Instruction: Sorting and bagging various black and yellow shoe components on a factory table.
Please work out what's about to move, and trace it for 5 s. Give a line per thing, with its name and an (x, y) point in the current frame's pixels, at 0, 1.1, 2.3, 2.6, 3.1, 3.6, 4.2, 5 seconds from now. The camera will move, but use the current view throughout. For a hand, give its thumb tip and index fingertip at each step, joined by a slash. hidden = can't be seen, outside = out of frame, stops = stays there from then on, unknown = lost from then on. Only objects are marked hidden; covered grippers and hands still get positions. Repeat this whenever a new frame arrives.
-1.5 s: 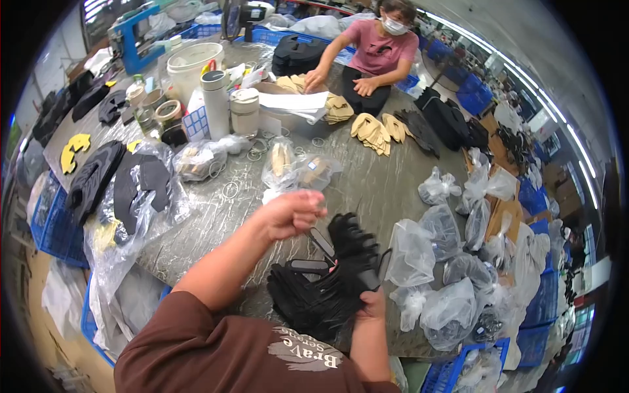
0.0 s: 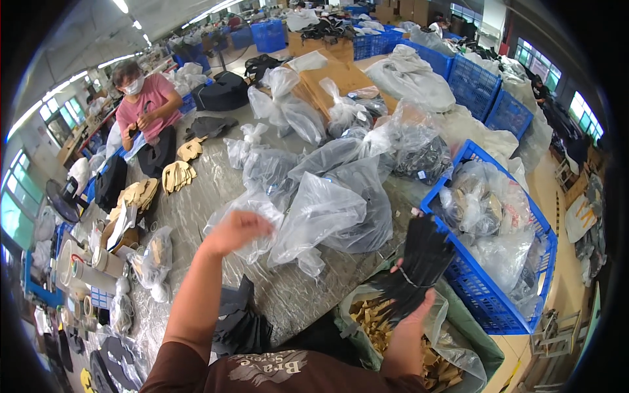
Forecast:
banded bundle of black shoe pieces: (417, 267) (374, 297) (336, 277) (324, 275) (328, 268) hidden hidden hidden
large clear plastic bag: (334, 211) (349, 230) (345, 229) (335, 224) (332, 223) (341, 228) (351, 157) (328, 187)
left hand: (262, 235)/(269, 227) (345, 257)/(347, 243) (340, 284)/(319, 248) (312, 266)/(322, 244) (323, 252)/(320, 236) (333, 199)/(347, 197) (308, 146)/(303, 140) (227, 311)/(227, 305)
right hand: (432, 292)/(411, 258) (388, 290)/(380, 272) (334, 263)/(351, 241) (365, 246)/(378, 236) (365, 238)/(371, 234) (349, 289)/(352, 292) (449, 90)/(454, 93) (262, 300)/(262, 292)

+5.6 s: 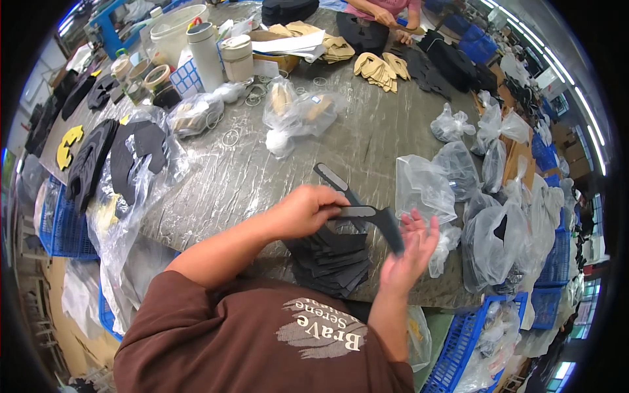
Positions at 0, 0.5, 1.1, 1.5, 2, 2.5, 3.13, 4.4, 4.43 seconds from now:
stack of black curved shoe pieces: (329, 258) (321, 240) (323, 236) (345, 206) (338, 220) (339, 219) (320, 235) (336, 214) (336, 213)
left hand: (335, 213)/(344, 203) (319, 208)/(335, 168) (324, 206)/(333, 187) (324, 217)/(340, 183) (314, 241)/(340, 197) (317, 237)/(337, 192) (324, 210)/(326, 193) (331, 213)/(334, 183) (331, 213)/(333, 182)
right hand: (415, 236)/(432, 217) (337, 298)/(324, 264) (342, 269)/(338, 253) (350, 228)/(369, 197) (339, 242)/(362, 190) (336, 245)/(365, 192) (325, 243)/(345, 207) (332, 237)/(357, 192) (332, 237)/(358, 191)

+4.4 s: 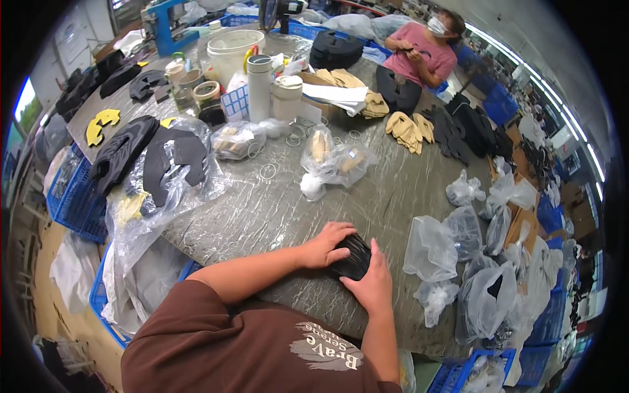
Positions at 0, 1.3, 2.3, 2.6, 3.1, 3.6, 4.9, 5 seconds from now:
stack of black curved shoe pieces: (352, 257) (341, 228) (352, 262) (364, 270) (356, 259) (387, 256) (472, 303) (476, 302)
left hand: (347, 256)/(354, 229) (327, 228)/(333, 221) (350, 247)/(347, 248) (352, 242)/(352, 245) (335, 244)/(355, 240) (359, 247)/(366, 239) (485, 272)/(480, 276) (483, 285)/(479, 284)
right hand: (344, 278)/(375, 240) (348, 257)/(345, 226) (355, 288)/(351, 256) (369, 299)/(352, 261) (358, 286)/(376, 253) (376, 279)/(398, 260) (481, 294)/(492, 283) (490, 288)/(486, 280)

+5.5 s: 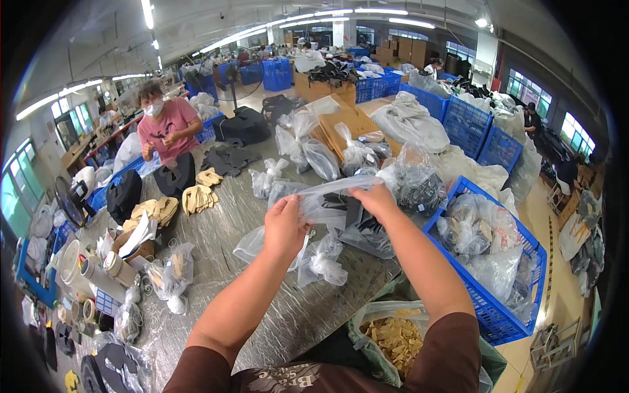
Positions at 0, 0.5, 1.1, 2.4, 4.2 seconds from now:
large clear plastic bag: (346, 211) (358, 209) (354, 221) (271, 323) (257, 299)
left hand: (293, 193)/(302, 196) (303, 178)/(309, 179) (321, 234)/(315, 189) (232, 310)/(242, 305) (260, 304)/(250, 279)
right hand: (349, 191)/(354, 190) (371, 176)/(382, 179) (400, 188)/(402, 185) (245, 297)/(236, 263) (267, 247)/(253, 236)

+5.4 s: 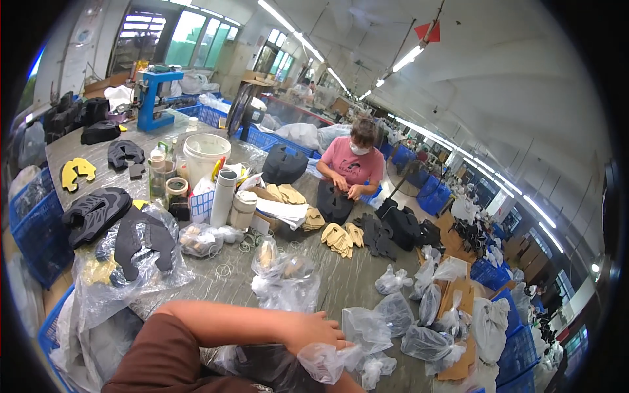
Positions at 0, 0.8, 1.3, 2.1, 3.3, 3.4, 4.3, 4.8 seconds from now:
left hand: (310, 359)/(344, 344) (293, 348)/(299, 327) (300, 348)/(302, 334) (298, 348)/(308, 335) (303, 348)/(321, 332) (307, 343)/(310, 340) (315, 347)/(323, 336) (303, 337)/(302, 333)
right hand: (296, 349)/(292, 340) (300, 346)/(299, 332) (307, 355)/(305, 344) (305, 361)/(308, 346) (299, 361)/(299, 347) (295, 364)/(291, 354) (292, 355)/(288, 340) (317, 331)/(299, 339)

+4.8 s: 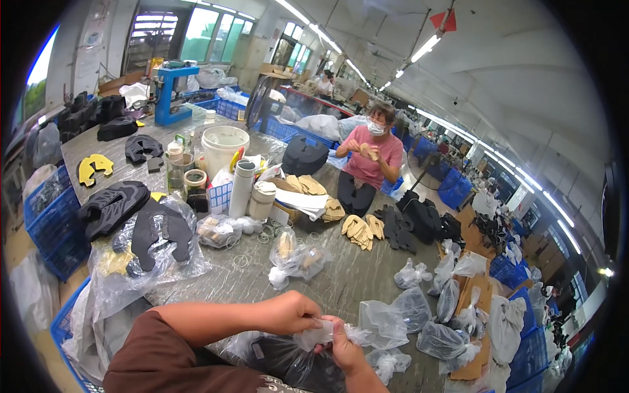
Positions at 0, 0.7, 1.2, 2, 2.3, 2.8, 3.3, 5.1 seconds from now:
large clear plastic bag: (295, 358) (290, 357) (283, 355) (290, 341) (306, 343) outside hidden hidden
left hand: (318, 329)/(317, 325) (316, 348)/(328, 331) (319, 332)/(327, 329) (262, 294)/(265, 294) (240, 295)/(237, 295) (290, 297)/(288, 300) (283, 280)/(281, 281) (325, 354)/(338, 350)
right hand: (332, 323)/(314, 331) (319, 346)/(326, 335) (309, 359)/(308, 349) (296, 347)/(297, 331) (332, 352)/(335, 340) unknown

